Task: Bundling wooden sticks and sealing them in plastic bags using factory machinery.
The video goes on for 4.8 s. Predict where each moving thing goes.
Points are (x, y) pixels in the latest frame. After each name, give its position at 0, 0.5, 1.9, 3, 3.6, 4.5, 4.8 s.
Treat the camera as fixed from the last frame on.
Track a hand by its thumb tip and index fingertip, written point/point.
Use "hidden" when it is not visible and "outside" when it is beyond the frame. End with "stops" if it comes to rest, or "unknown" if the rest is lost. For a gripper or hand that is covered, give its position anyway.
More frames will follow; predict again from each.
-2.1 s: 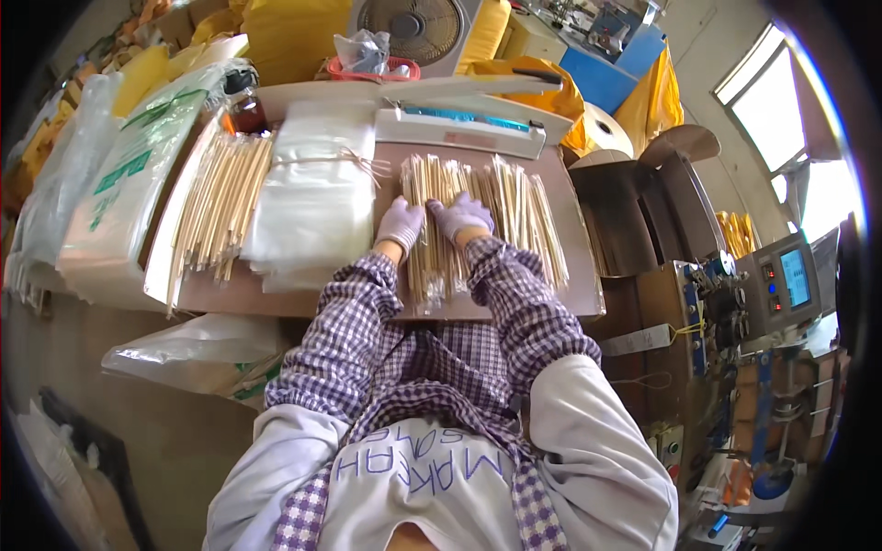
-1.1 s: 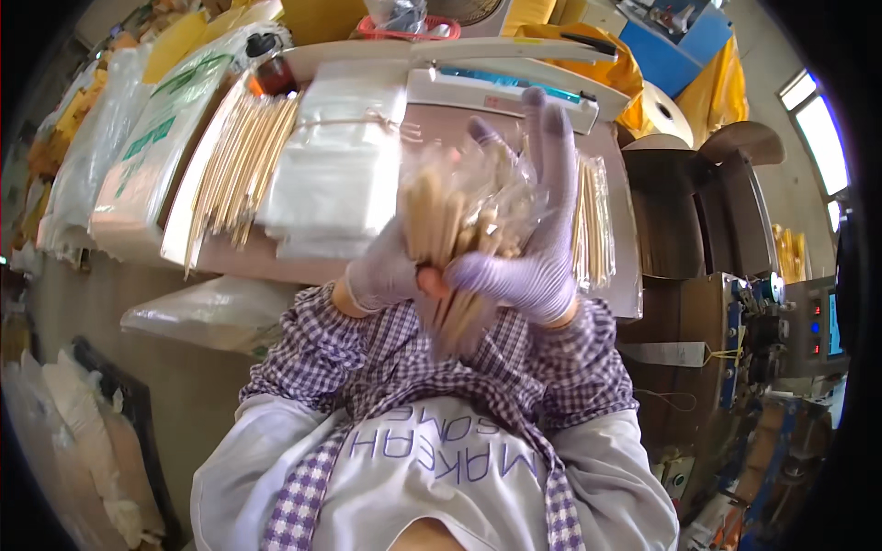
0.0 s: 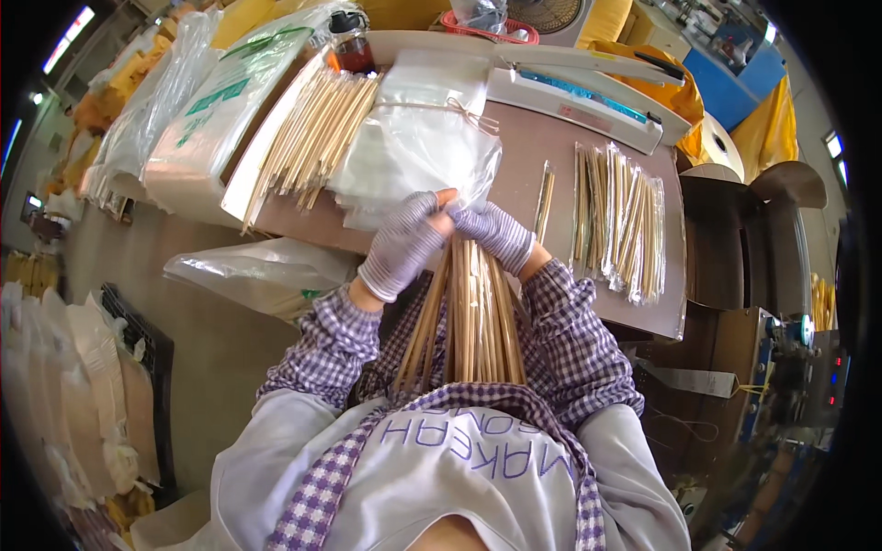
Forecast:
bundle of wrapped wooden sticks: (471, 310) (470, 315) (512, 185) (512, 185) (511, 165) hidden hidden
bundle of wrapped wooden sticks: (620, 220) (620, 220) (612, 226) (580, 275) (495, 308) hidden hidden
clear plastic bag: (448, 165) (434, 172) (516, 172) (516, 172) (512, 160) (626, 124) (546, 151)
single wrapped stick pair: (543, 204) (543, 204) (534, 248) hidden hidden hidden hidden
left hand: (455, 221)/(453, 199) (456, 233)/(448, 226) (567, 197)/(546, 193) (578, 289)/(601, 258) (493, 202)/(492, 207) (569, 55)/(558, 48) (528, 78)/(522, 79)
right hand: (445, 213)/(436, 223) (455, 223)/(445, 227) (632, 201)/(650, 206) (625, 246)/(662, 187) (509, 228)/(498, 220) (652, 143)/(648, 128) (637, 117)/(629, 114)

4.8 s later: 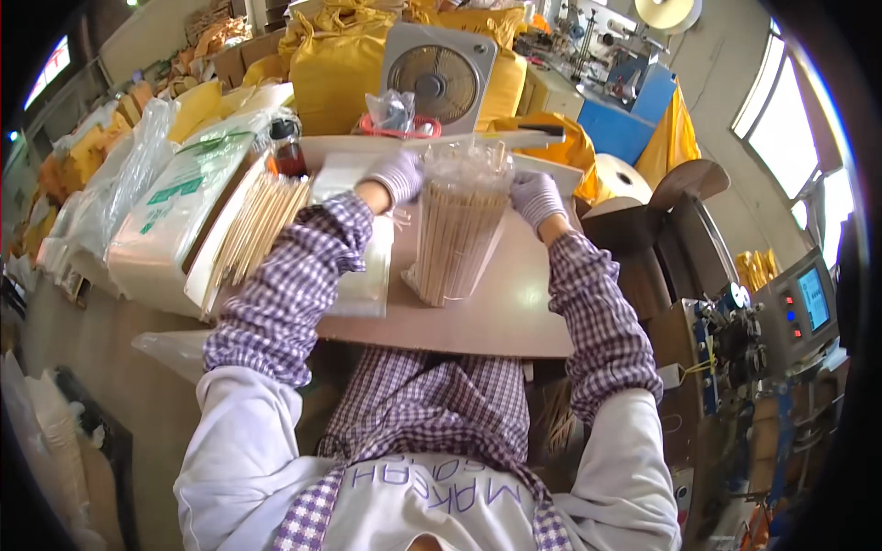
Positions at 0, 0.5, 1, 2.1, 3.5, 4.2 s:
clear plastic bag: (459, 223) (492, 194) (494, 206) (495, 243) (508, 240) (518, 232)
white heat sealer with lever: (531, 163) (531, 163) (531, 163) (485, 175) (483, 175) (494, 181)
large translucent sack with green print: (172, 351) (172, 351) (172, 351) (172, 351) (248, 354) (246, 361)
left hand: (437, 164)/(434, 166) (444, 113)/(451, 117) (449, 148)/(445, 134) (483, 193)/(485, 200) (185, 338)/(192, 352) (216, 382)/(186, 389)
right hand: (531, 178)/(525, 178) (569, 138)/(559, 133) (561, 146)/(551, 143) (553, 136)/(550, 125) (554, 183)/(556, 154) (509, 206)/(517, 205)

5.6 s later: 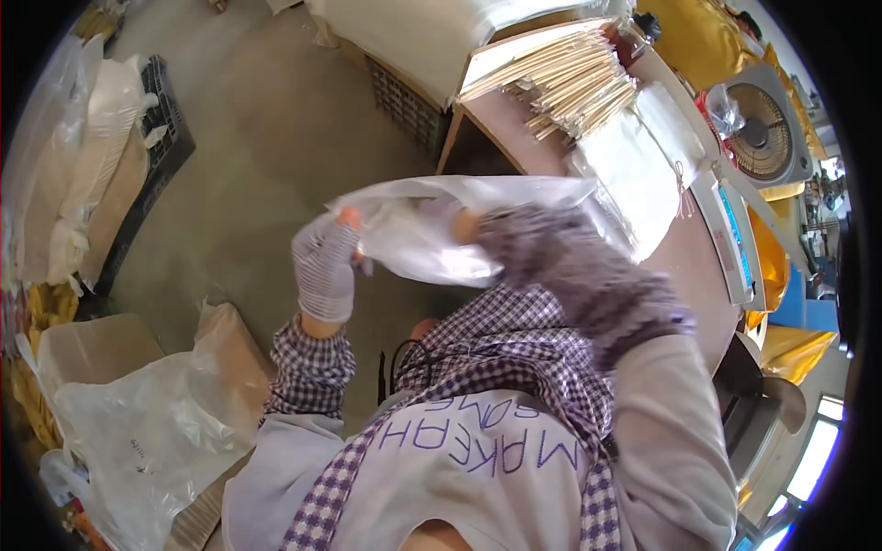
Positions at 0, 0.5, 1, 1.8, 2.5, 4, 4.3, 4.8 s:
large translucent sack with green print: (434, 231) (470, 187) (452, 180) (424, 169) stops
bundle of wrapped wooden sticks: hidden hidden (686, 400) (721, 386) (652, 297) (621, 385) (615, 374) (601, 352)
left hand: (351, 212)/(355, 244) (390, 96)/(401, 98) (687, 408)/(696, 379) (733, 396)/(757, 345) (666, 275)/(662, 230) (659, 357)/(646, 358) (633, 234)/(629, 210) (676, 276)/(664, 274)
right hand: (418, 218)/(406, 218) (646, 255)/(652, 226) (701, 396)/(714, 409) (732, 387)/(723, 368) (681, 294)/(686, 310) (674, 353)/(671, 324) (655, 334)/(650, 316) (647, 288)/(636, 278)

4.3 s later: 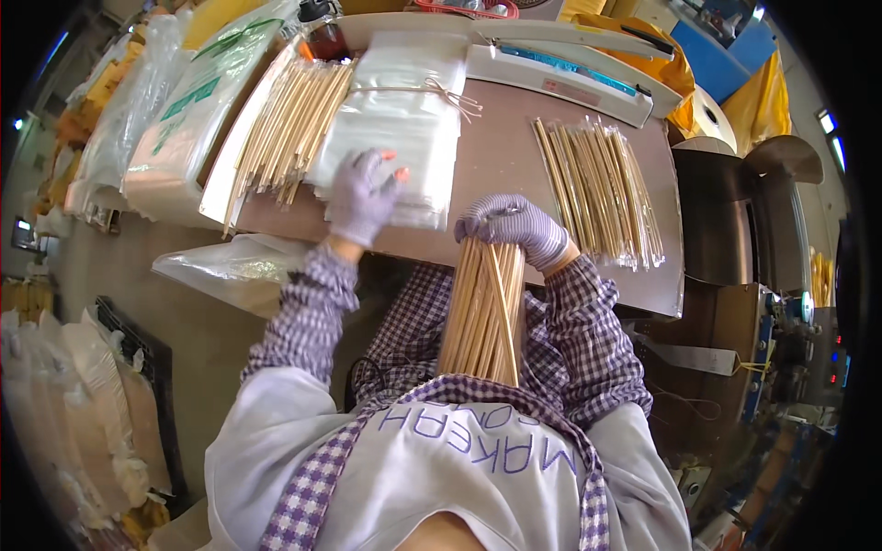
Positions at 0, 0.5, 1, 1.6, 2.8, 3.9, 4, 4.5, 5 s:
bundle of wrapped wooden sticks: (485, 303) (466, 293) (482, 298) (495, 290) (494, 152) (494, 152) (494, 152) (517, 170) hidden
bundle of wrapped wooden sticks: (599, 190) (599, 190) (599, 190) (599, 190) (556, 179) (542, 309) (535, 305) (499, 294) hidden
clear plastic bag: hidden (432, 160) (394, 174) (495, 249) (495, 143) (495, 143) (496, 160) (512, 204) (584, 108)
left hand: (402, 179)/(391, 164) (455, 172)/(456, 178) (341, 161)/(347, 177) (473, 369)/(481, 356) (571, 143)/(557, 156) (525, 292)/(526, 257) (491, 249)/(500, 196) (520, 303)/(527, 288) (581, 40)/(588, 34)
right hand: (483, 237)/(467, 226) (439, 209)/(433, 209) (475, 222)/(466, 220) (499, 329)/(509, 278) (567, 149)/(589, 155) (581, 233)/(566, 231) (566, 229)/(553, 228) (523, 306)/(526, 276) (665, 124)/(662, 99)

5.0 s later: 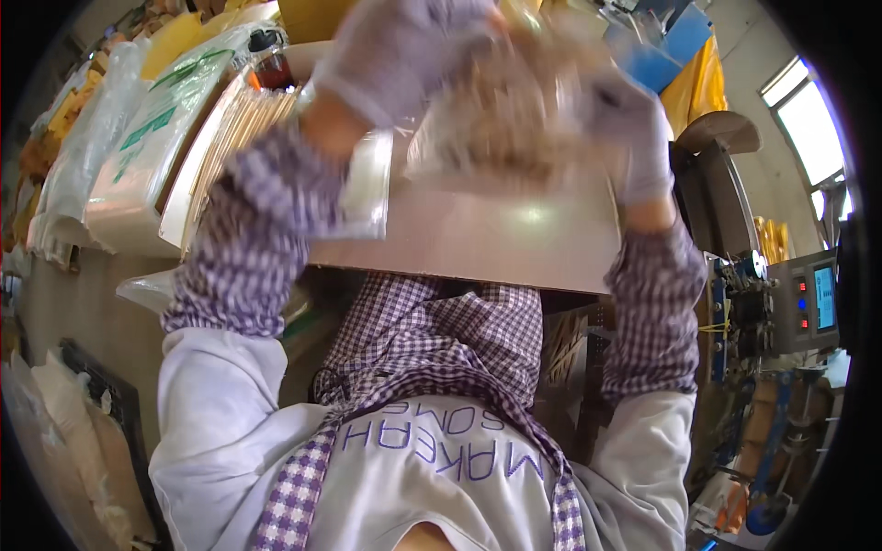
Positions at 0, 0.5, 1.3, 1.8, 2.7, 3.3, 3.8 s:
white heat sealer with lever: (486, 87) (486, 87) (486, 87) (485, 85) (471, 72) (478, 75) (489, 90)
large translucent sack with green print: (152, 291) (152, 291) (152, 291) (152, 291) (152, 291) (230, 306) (211, 315)
clear plastic bag: (503, 110) (529, 59) (527, 164) (534, 177) (492, 150) (510, 142) (510, 163)
left hand: (483, 47)/(490, 41) outside (491, 115)/(475, 67) (528, 118)/(532, 117) (466, 151)/(455, 148) (130, 299)/(153, 315) (168, 338)/(172, 343)
right hand: (574, 109)/(569, 89) (635, 38)/(621, 21) (612, 90)/(604, 87) (590, 47)/(598, 35) (548, 98)/(555, 67) (562, 94)/(570, 66) (510, 131)/(510, 138)

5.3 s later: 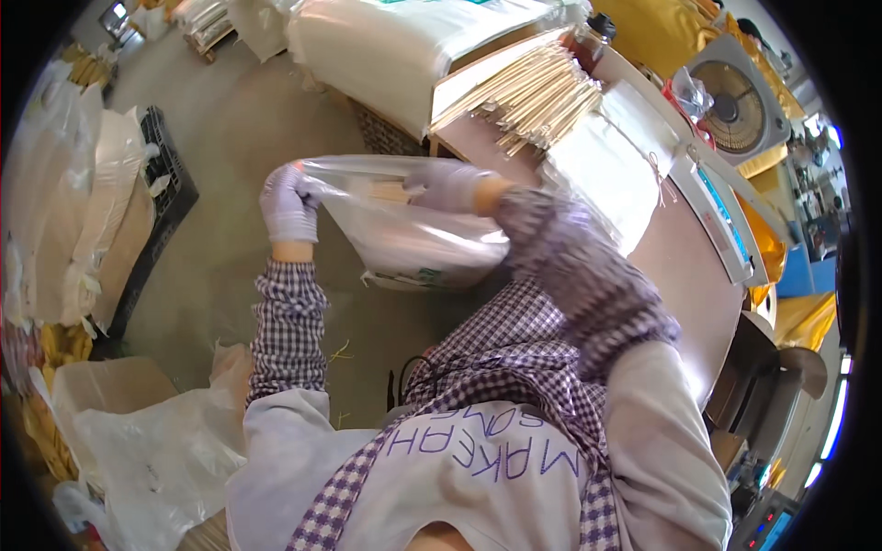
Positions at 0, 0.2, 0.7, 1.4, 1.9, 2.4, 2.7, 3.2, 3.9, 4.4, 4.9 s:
large translucent sack with green print: (407, 227) (424, 210) (475, 199) stops
bundle of wrapped wooden sticks: hidden hidden hidden (727, 371) (753, 316) (729, 301) (666, 368) (656, 400) (656, 403) (630, 373) (623, 378)
single wrapped stick pair: hidden hidden hidden hidden hidden (759, 335) (759, 335) (719, 308) (736, 338) stops
clear plastic bag: hidden hidden hidden hidden hidden hidden hidden hidden hidden (614, 199) (662, 260)
left hand: (296, 161)/(297, 169) (292, 127)/(295, 134) (703, 383)/(710, 364) (747, 366)/(736, 344) (718, 360)/(752, 306) (721, 330)/(733, 256) (673, 353)/(679, 342) (682, 281)/(665, 267) (689, 297)/(687, 289) (612, 198)/(600, 192) (666, 241)/(657, 246)
right hand: (418, 194)/(411, 185) (609, 231)/(607, 203) (722, 392)/(739, 390) (737, 357)/(728, 352) (743, 344)/(763, 316) (738, 318)/(758, 277) (726, 346)/(754, 300) (686, 363)/(682, 346) (699, 377)/(692, 363) (658, 312)/(645, 303) (657, 306)/(645, 300)

